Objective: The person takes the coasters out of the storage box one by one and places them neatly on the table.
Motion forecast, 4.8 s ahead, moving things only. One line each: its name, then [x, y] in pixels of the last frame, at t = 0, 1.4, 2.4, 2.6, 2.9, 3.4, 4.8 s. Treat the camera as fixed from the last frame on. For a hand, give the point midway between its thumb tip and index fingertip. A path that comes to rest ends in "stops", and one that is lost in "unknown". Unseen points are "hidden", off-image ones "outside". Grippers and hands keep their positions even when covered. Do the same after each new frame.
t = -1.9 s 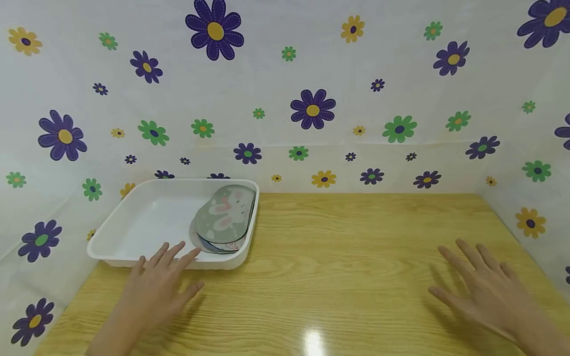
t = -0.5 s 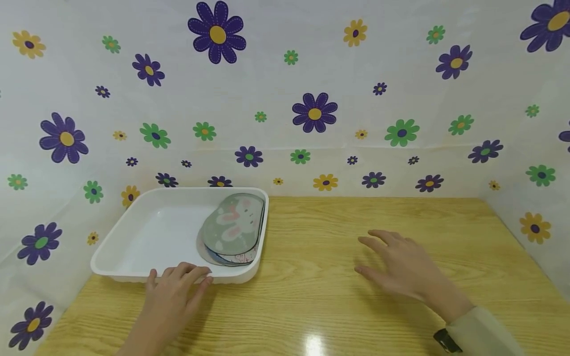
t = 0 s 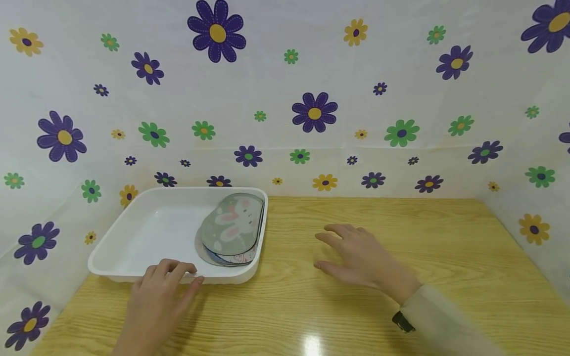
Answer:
green bunny coaster: [232, 224] [232, 224] [232, 223] [233, 223] [232, 222] [234, 212] [247, 223]
right hand: [306, 245] [236, 240] [232, 247] [232, 246] [230, 245] [223, 225] [265, 206]

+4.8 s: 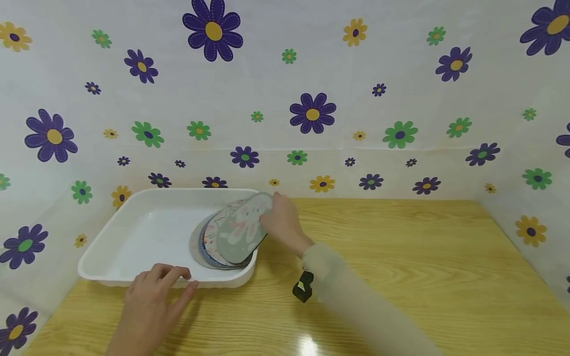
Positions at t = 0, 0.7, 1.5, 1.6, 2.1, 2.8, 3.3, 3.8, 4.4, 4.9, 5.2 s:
green bunny coaster: [244, 226] [247, 222] [268, 216] [272, 217] [284, 218] [307, 220] [321, 223] [335, 226] [357, 223] [376, 219] [390, 213]
right hand: [261, 208] [263, 204] [290, 202] [294, 202] [308, 206] [329, 211] [343, 214] [358, 216] [377, 217] [395, 216] [407, 213]

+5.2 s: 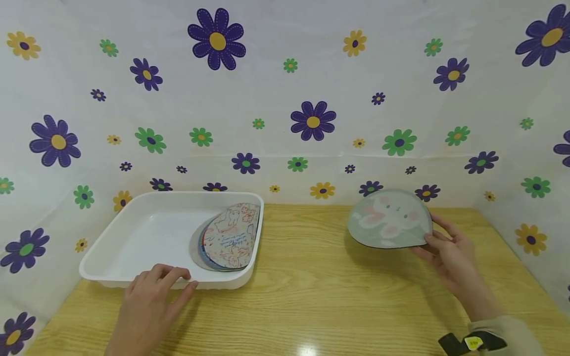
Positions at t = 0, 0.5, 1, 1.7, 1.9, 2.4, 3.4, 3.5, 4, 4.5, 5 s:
green bunny coaster: [390, 220] [403, 218] [412, 219] [428, 222] [433, 222] [446, 225] [447, 229] [447, 230] [446, 233] stops
right hand: [407, 219] [419, 219] [427, 224] [441, 228] [446, 229] [458, 230] [463, 228] [464, 228] [463, 229] [463, 231] [470, 238]

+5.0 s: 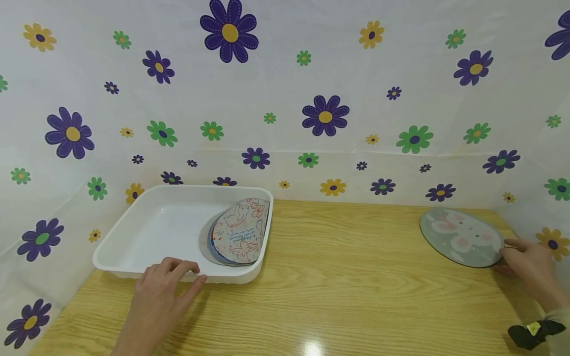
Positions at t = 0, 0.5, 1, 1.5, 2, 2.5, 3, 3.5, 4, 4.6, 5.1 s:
right hand: [486, 240] [488, 243] [464, 233] [438, 235] [421, 237] [405, 237] [392, 238] [378, 238] [364, 238] [349, 239] [338, 240]

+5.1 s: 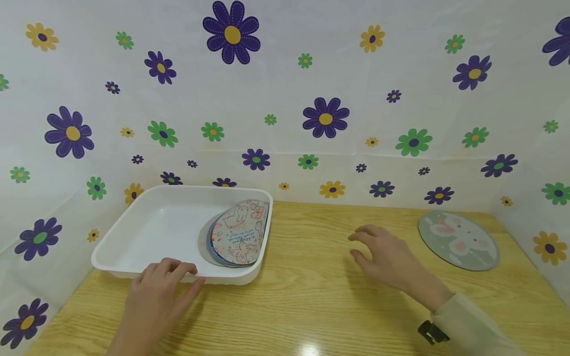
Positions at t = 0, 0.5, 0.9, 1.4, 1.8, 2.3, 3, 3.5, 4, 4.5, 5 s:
right hand: [338, 242] [324, 241] [314, 241] [299, 244] [287, 245] [274, 244] [253, 240] [241, 243] [228, 248] [224, 251] [222, 254]

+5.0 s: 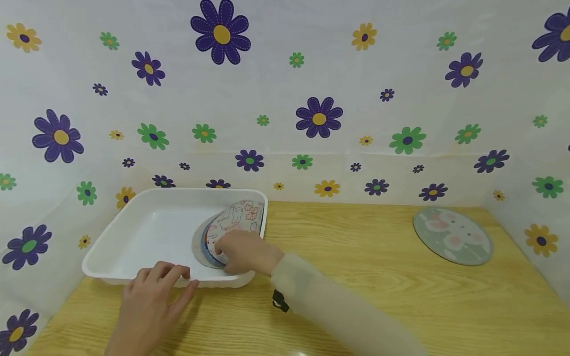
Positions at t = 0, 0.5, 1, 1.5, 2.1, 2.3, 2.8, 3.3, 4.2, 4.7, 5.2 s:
cream coaster with red doodles: [234, 230] [235, 230] [235, 230] [235, 229] [235, 220] [235, 220] [230, 220] [226, 233] [236, 237] [241, 225] [248, 224]
right hand: [218, 258] [226, 256] [228, 257] [224, 255] [219, 237] [220, 237] [211, 237] [224, 222] [249, 218] [255, 210] [262, 216]

